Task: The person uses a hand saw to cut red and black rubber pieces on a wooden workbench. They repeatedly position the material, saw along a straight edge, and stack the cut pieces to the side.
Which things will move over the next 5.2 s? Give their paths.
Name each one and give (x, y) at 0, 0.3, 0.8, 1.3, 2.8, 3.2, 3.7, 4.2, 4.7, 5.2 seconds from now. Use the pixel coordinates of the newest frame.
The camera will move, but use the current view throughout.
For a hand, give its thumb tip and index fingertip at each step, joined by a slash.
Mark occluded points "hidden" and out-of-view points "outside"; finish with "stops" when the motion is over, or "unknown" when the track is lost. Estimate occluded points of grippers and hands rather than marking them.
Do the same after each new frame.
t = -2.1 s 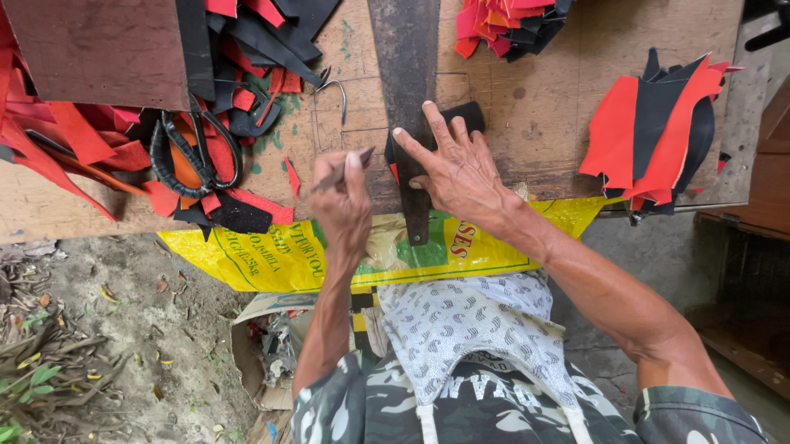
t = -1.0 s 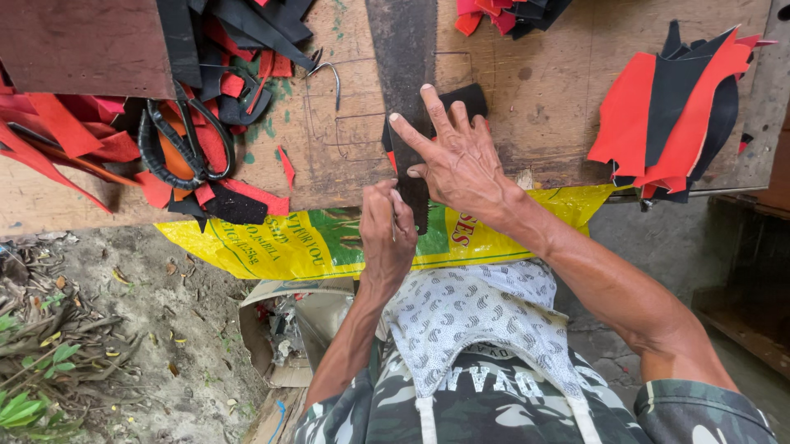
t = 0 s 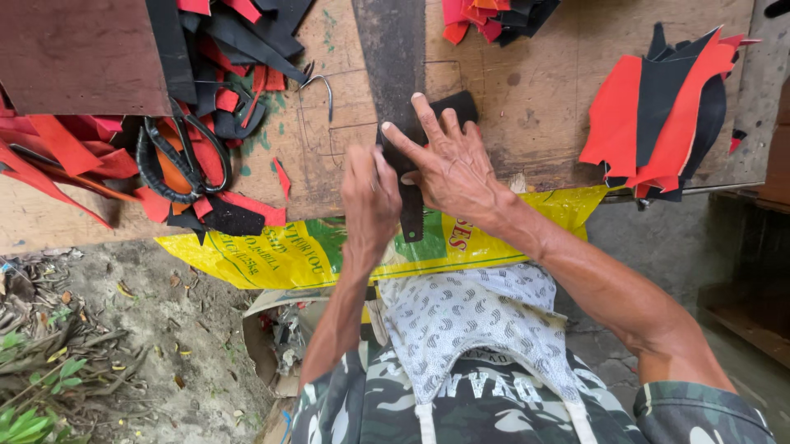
handleless hand saw blade: (395, 76) (395, 76) (384, 69) (299, 77) (332, 4) outside outside outside (303, 34) (303, 31)
small metal knife: (374, 158) (381, 199) (363, 221) (226, 222) (227, 201) (214, 191) (227, 186) (218, 193) (225, 203) (222, 200)
rectangular orange-red and black rubber piece: (427, 131) (427, 131) (433, 125) (412, 128) (407, 129) (611, 102) (636, 125) stops
tapered pink-red and black rubber piece: hidden hidden hidden hidden outside outside outside outside (403, 112) (388, 123)
left hand: (381, 152)/(379, 148) (385, 188)/(381, 187) (385, 215)/(387, 217) (251, 208)/(257, 214) (254, 182)/(258, 188) (248, 178)/(250, 180) (255, 174)/(260, 178) (247, 180)/(251, 182) (249, 185)/(255, 188) (252, 183)/(258, 182)
right hand: (411, 178)/(385, 127) (411, 176)/(390, 126) (449, 147)/(435, 111) (430, 188)/(430, 134) (417, 151)/(433, 79) (646, 70)/(696, 18) outside outside (460, 166)/(455, 145) (424, 160)/(407, 107)

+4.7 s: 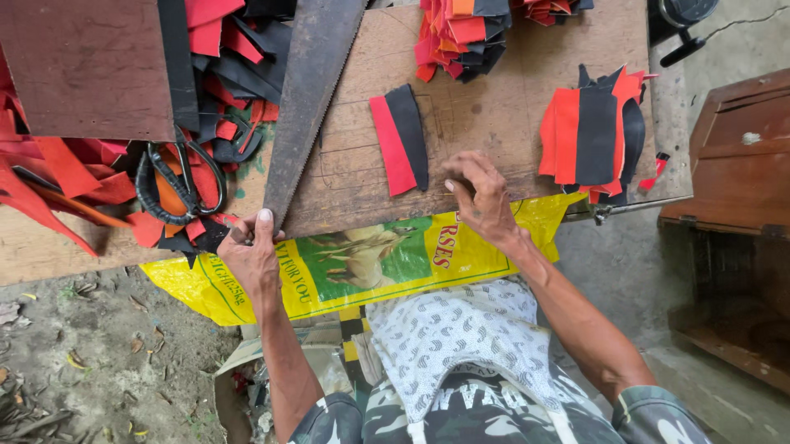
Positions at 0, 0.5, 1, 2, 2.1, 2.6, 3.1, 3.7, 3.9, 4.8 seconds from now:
handleless hand saw blade: (311, 84) (310, 83) (338, 91) (386, 115) (386, 115) (383, 115) (386, 116) (392, 114) stops
small metal knife: (239, 229) (237, 227) (290, 235) hidden hidden hidden hidden (331, 231) (333, 225) (361, 193)
tapered pink-red and black rubber piece: (400, 139) (387, 149) (382, 149) (387, 163) (387, 163) (387, 163) hidden hidden hidden hidden
left hand: (263, 212)/(266, 216) (266, 210)/(269, 211) (321, 226)/(321, 236) (391, 242)/(394, 241) (392, 241)/(394, 242) (391, 240)/(393, 242) (394, 241)/(395, 242) (340, 219)/(334, 224) (344, 208)/(350, 213) (369, 181)/(368, 191)
right hand: (451, 182)/(446, 164) (420, 180)/(404, 135) (412, 182)/(401, 140) (418, 190)/(392, 137) (419, 191)/(391, 135) (419, 191)/(388, 134) (396, 198)/(393, 134) (398, 206)/(382, 142) (401, 209)/(383, 143) (406, 208)/(385, 146)

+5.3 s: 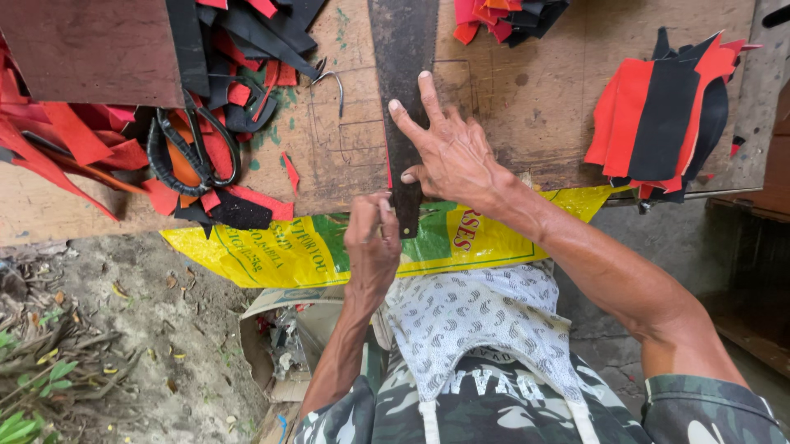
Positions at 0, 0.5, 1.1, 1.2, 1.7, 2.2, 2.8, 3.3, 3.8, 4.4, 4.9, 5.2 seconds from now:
handleless hand saw blade: (405, 76) (405, 76) (405, 76) (405, 76) (405, 76) (405, 76) (305, 75) (300, 82) (299, 88) (357, 84) (391, 73) (380, 91)
small metal knife: (381, 212) (357, 171) (357, 170) (358, 169) (375, 169) (343, 221) (218, 218) (212, 234) (206, 231) (301, 230) (365, 226) (365, 230)
left hand: (382, 202)/(383, 199) (367, 156)/(373, 163) (368, 154)/(372, 160) (368, 153)/(372, 161) (380, 153)/(376, 155) (339, 220)/(344, 210) (251, 216)/(254, 218) (239, 222)/(246, 226) (244, 230)/(252, 222) (338, 233)/(343, 223) (392, 222)/(397, 218) (363, 248)/(370, 237)
right hand: (410, 182)/(392, 107) (412, 181)/(393, 107) (411, 181)/(392, 107) (411, 180)/(392, 106) (413, 182)/(392, 105) (402, 180)/(403, 101) (427, 136)/(411, 131) (405, 144)/(396, 141) (433, 176)/(444, 111) (423, 163)/(404, 107) (422, 164)/(420, 82) (419, 166)/(426, 66)

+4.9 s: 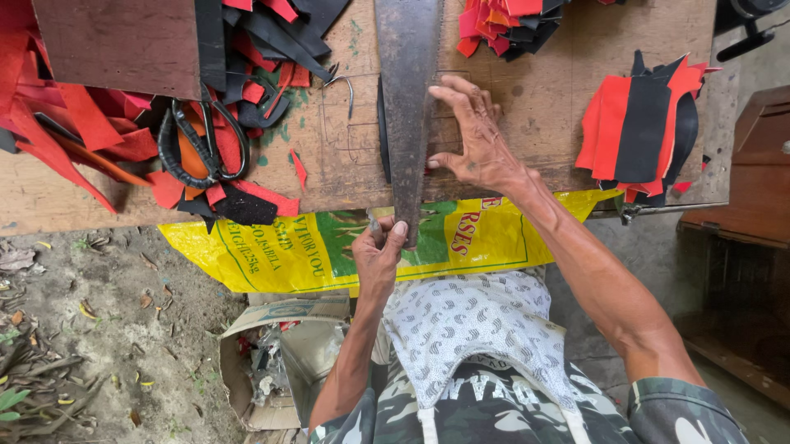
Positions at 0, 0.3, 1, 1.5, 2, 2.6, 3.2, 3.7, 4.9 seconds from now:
handleless hand saw blade: (407, 86) (403, 95) (410, 100) (410, 97) (406, 101) (396, 102) (409, 103) stops
left hand: (402, 225)/(406, 222) (379, 243)/(385, 235) (401, 243)/(404, 239) (403, 235)/(404, 225) (397, 224)/(401, 215) (386, 227)/(392, 218) (405, 227)/(407, 215) (405, 226)/(407, 216) (399, 233)/(388, 221)
right hand: (432, 170)/(435, 94) (429, 171)/(443, 78) (428, 171)/(437, 84) (433, 175)/(415, 117) (436, 176)/(417, 105) (436, 172)/(439, 80) (434, 179)/(419, 115) (437, 176)/(416, 114) (411, 179)/(419, 110)

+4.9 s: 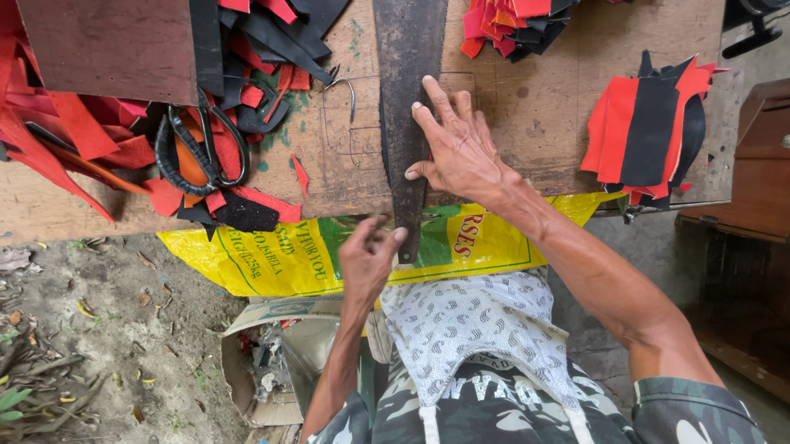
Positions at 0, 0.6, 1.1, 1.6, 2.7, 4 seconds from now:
small metal knife: (375, 237) (376, 242) (378, 236) (380, 234) (343, 105) (389, 217)
left hand: (398, 234)/(387, 221) (396, 231)/(387, 230) (406, 229)/(406, 225) (408, 228)/(408, 223) (361, 87)/(364, 98) (395, 201)/(393, 209)
right hand: (410, 180)/(417, 108) (413, 182)/(401, 103) (411, 183)/(399, 105) (406, 185)/(403, 102) (413, 189)/(400, 108) (413, 191)/(399, 111)

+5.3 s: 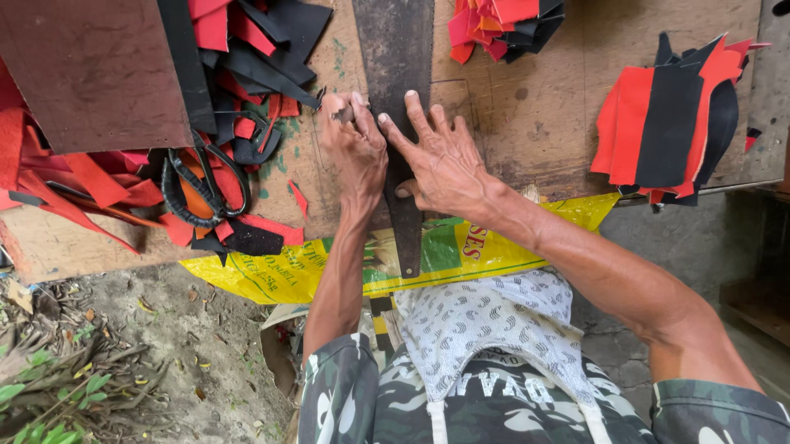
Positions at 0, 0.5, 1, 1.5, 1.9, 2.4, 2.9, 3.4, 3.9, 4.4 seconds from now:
handleless hand saw blade: (397, 101) (397, 101) (397, 101) (275, 109) (291, 159) stops
small metal knife: (347, 115) (362, 211) (360, 263) hidden hidden hidden (340, 136) (347, 116) (344, 120) (340, 119)
tapered pink-red and black rubber piece: hidden hidden (380, 161) (380, 161) (393, 154) (459, 165) (481, 166) (444, 159) (442, 168) (437, 166)
brown rectangular board: (94, 72) (94, 72) (94, 72) (94, 72) (113, 54) (56, 80) (409, 150) (415, 144) stops
left hand: (356, 94)/(355, 104) (374, 199)/(373, 204) (371, 256)/(379, 252) (204, 235)/(199, 240) (134, 122)/(25, 127) (85, 137)/(30, 156) (368, 148)/(349, 134) (373, 136)/(348, 119) (372, 140)/(355, 126) (371, 140)/(355, 121)
right hand: (408, 195)/(384, 116) (402, 196)/(379, 121) (444, 170)/(444, 137) (413, 167)/(421, 129) (400, 169)/(409, 134) (478, 172)/(474, 145) (502, 169)/(500, 141) (465, 158)/(468, 133) (478, 170)/(471, 137) (472, 179)/(458, 141)

